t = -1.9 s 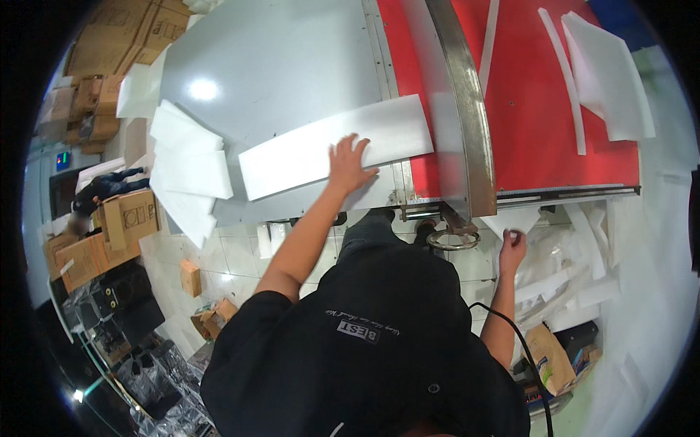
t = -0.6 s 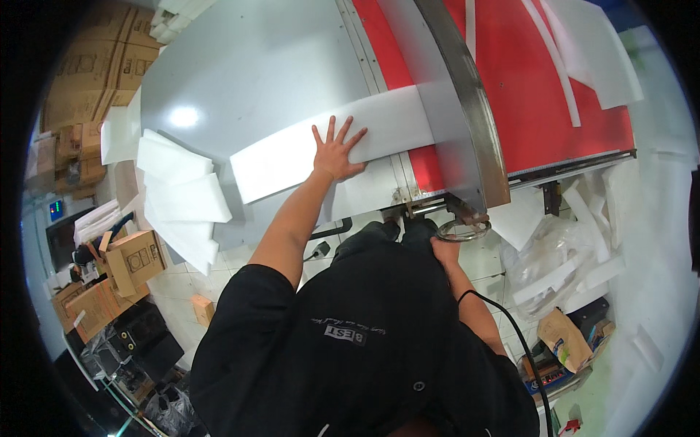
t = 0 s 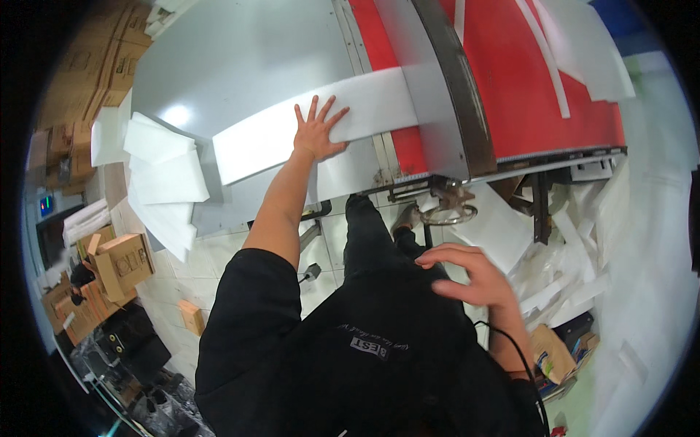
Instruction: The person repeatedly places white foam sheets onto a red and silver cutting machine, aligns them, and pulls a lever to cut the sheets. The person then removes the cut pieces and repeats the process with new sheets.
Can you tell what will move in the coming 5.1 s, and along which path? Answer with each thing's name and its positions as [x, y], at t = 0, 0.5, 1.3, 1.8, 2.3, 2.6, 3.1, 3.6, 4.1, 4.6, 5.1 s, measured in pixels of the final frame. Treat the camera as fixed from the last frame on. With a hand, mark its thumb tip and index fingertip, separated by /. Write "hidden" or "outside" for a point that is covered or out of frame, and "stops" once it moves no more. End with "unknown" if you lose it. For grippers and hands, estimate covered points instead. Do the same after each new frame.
white foam sheet: [313, 121] [317, 123] [308, 125] [309, 120] [310, 116] [309, 120] [289, 144] [291, 144] [291, 144] [323, 123] [324, 123]
small white foam block: hidden hidden hidden hidden hidden hidden [393, 103] [389, 99] [299, 65] stops
red and silver sliding table with handwheel: [364, 72] [367, 68] [374, 55] [371, 56] [374, 68] [372, 64] [359, 63] [363, 71] stops
right hand: [432, 290]/[429, 259] [316, 384]/[276, 366] [421, 221]/[429, 221] [424, 213]/[429, 217] [424, 212]/[428, 217] [425, 214]/[428, 220] [422, 223]/[427, 225] [422, 232]/[426, 235] stops

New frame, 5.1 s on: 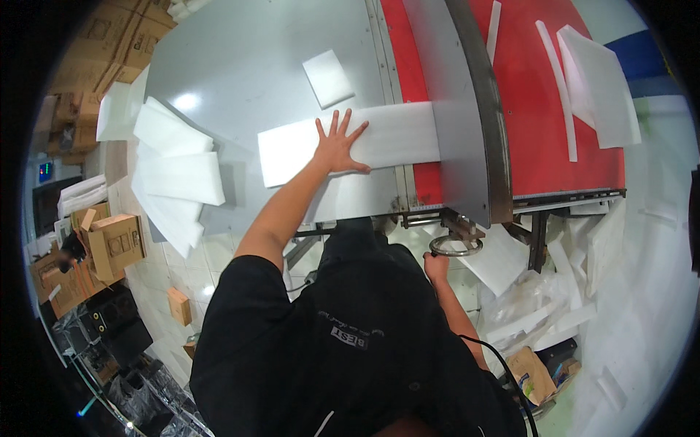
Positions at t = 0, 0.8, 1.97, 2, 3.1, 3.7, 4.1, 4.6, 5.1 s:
white foam sheet: [348, 141] [349, 142] [341, 152] [341, 153] [324, 169] [325, 170] [325, 170] [348, 149] [364, 137]
small white foam block: hidden hidden hidden hidden [420, 131] [409, 109] [318, 68] stops
red and silver sliding table with handwheel: [388, 87] [397, 82] [402, 108] [403, 111] [390, 79] [387, 77] [385, 81] [387, 88] [385, 87]
right hand: [426, 253]/[429, 255] [431, 248]/[433, 248] [431, 238]/[434, 244] [431, 238]/[434, 245] [427, 245]/[429, 251] [424, 253]/[427, 253] stops

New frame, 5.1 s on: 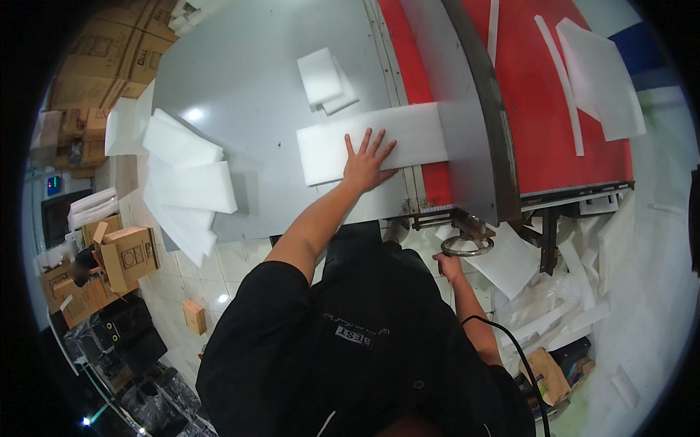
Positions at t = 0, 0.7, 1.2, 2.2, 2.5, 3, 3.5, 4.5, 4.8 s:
white foam sheet: [372, 142] [372, 144] [368, 144] [367, 143] [350, 159] [354, 171] [354, 171] [389, 157] [391, 158]
small white foam block: hidden hidden hidden hidden [425, 133] [423, 132] [356, 77] [313, 81] [313, 81]
left hand: [394, 172]/[394, 140] [393, 164]/[385, 134] [395, 156]/[385, 126] [396, 153]/[386, 125] [391, 171]/[380, 142] [417, 137]/[397, 127] [344, 73]/[338, 78] [356, 160]/[331, 145] [386, 190]/[379, 155]
right hand: [435, 255]/[437, 263] [438, 247]/[442, 251] [439, 242]/[444, 246] [440, 242]/[446, 247] [439, 246]/[444, 252] [438, 253]/[440, 256] [439, 260]/[440, 265] [437, 257]/[439, 263] [436, 252]/[439, 257]

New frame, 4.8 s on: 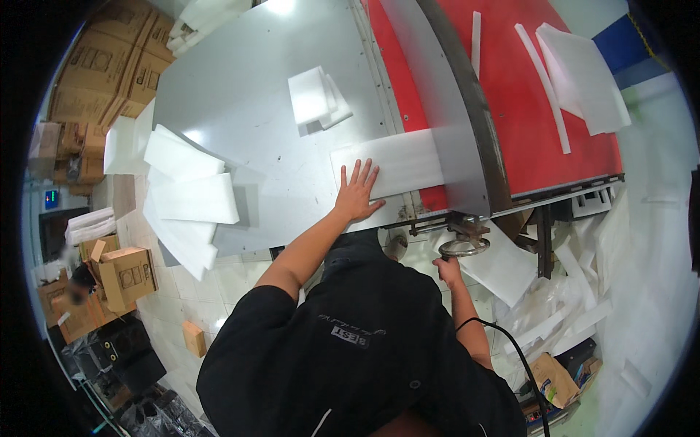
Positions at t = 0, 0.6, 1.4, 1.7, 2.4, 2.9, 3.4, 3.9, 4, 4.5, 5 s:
white foam sheet: [387, 167] [387, 170] [384, 177] [385, 176] [361, 196] [365, 182] [365, 182] [379, 178] [394, 166] [402, 157] [402, 158]
small white foam block: hidden hidden hidden hidden [424, 159] [421, 153] [369, 109] [313, 91] stops
left hand: [383, 200]/[375, 166] [386, 191]/[383, 160] [387, 182]/[383, 153] [387, 178]/[384, 151] [381, 206]/[372, 176] [413, 168]/[398, 163] [361, 120]/[350, 116] [365, 203]/[340, 189] [375, 187]/[353, 174] [368, 181]/[361, 168] [382, 188]/[378, 169]
right hand: [434, 260]/[437, 264] [436, 253]/[439, 258] [438, 244]/[440, 251] [439, 241]/[440, 245] [437, 250]/[440, 251] [435, 259]/[440, 261] [436, 265]/[438, 268] [436, 267]/[439, 270] [435, 267]/[438, 270] [431, 264]/[434, 270] [432, 257]/[436, 263]

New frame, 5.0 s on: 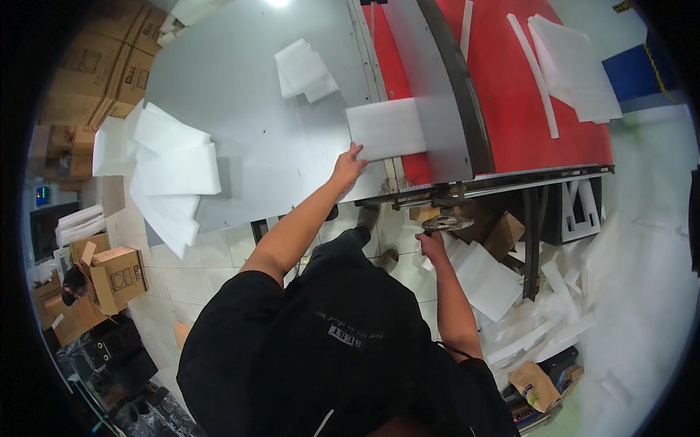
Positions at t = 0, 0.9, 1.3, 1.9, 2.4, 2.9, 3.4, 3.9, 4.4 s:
white foam sheet: [386, 130] [384, 119] [386, 120] [358, 149] [354, 150] [336, 170] [365, 133] stops
small white foam block: hidden hidden hidden [405, 127] [407, 126] [370, 155] [403, 127] stops
red and silver sliding table with handwheel: [367, 79] [369, 95] [372, 91] [369, 77] [368, 81] [369, 86] [369, 98] [370, 94] [372, 88]
left hand: [366, 162]/[361, 145] [364, 157]/[362, 129] [367, 158]/[365, 132] [375, 186]/[364, 167] [405, 139]/[390, 138] [336, 179]/[329, 179] [370, 142]/[347, 122] [385, 142]/[370, 113] [374, 133]/[366, 114]
right hand: [417, 234]/[421, 240] [415, 223]/[418, 228] [416, 221]/[419, 225] [417, 230]/[420, 233] [420, 236]/[422, 243] [419, 241]/[423, 246] [419, 245]/[423, 250] [418, 243]/[422, 248] [418, 240]/[422, 244]

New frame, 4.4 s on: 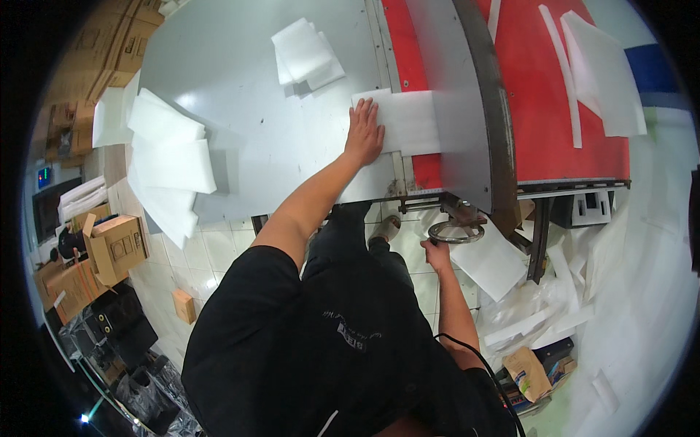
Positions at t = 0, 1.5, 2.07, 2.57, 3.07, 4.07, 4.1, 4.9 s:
white foam sheet: [373, 120] [371, 110] [378, 114] [375, 120] [357, 146] [348, 149] stops
small white foam block: [415, 122] [415, 122] [415, 122] [415, 122] [415, 122] [415, 122] [415, 122] [407, 135]
thin white foam offcut: hidden hidden hidden hidden [389, 124] [415, 46] [443, 42] hidden
red and silver sliding table with handwheel: [383, 74] [390, 76] [399, 75] [387, 65] [380, 68] [374, 66] [374, 67] [377, 72]
left hand: [382, 127]/[375, 105] [384, 100]/[373, 78] [386, 99]/[379, 80] [384, 112]/[378, 91] [363, 146]/[358, 126] [402, 44]/[406, 42] [413, 26]/[420, 25] [389, 119]/[376, 107]
right hand: [422, 242]/[426, 247] [425, 227]/[427, 234] [427, 227]/[427, 232] [427, 230]/[429, 237] [425, 239]/[427, 246] [424, 252]/[427, 255] stops

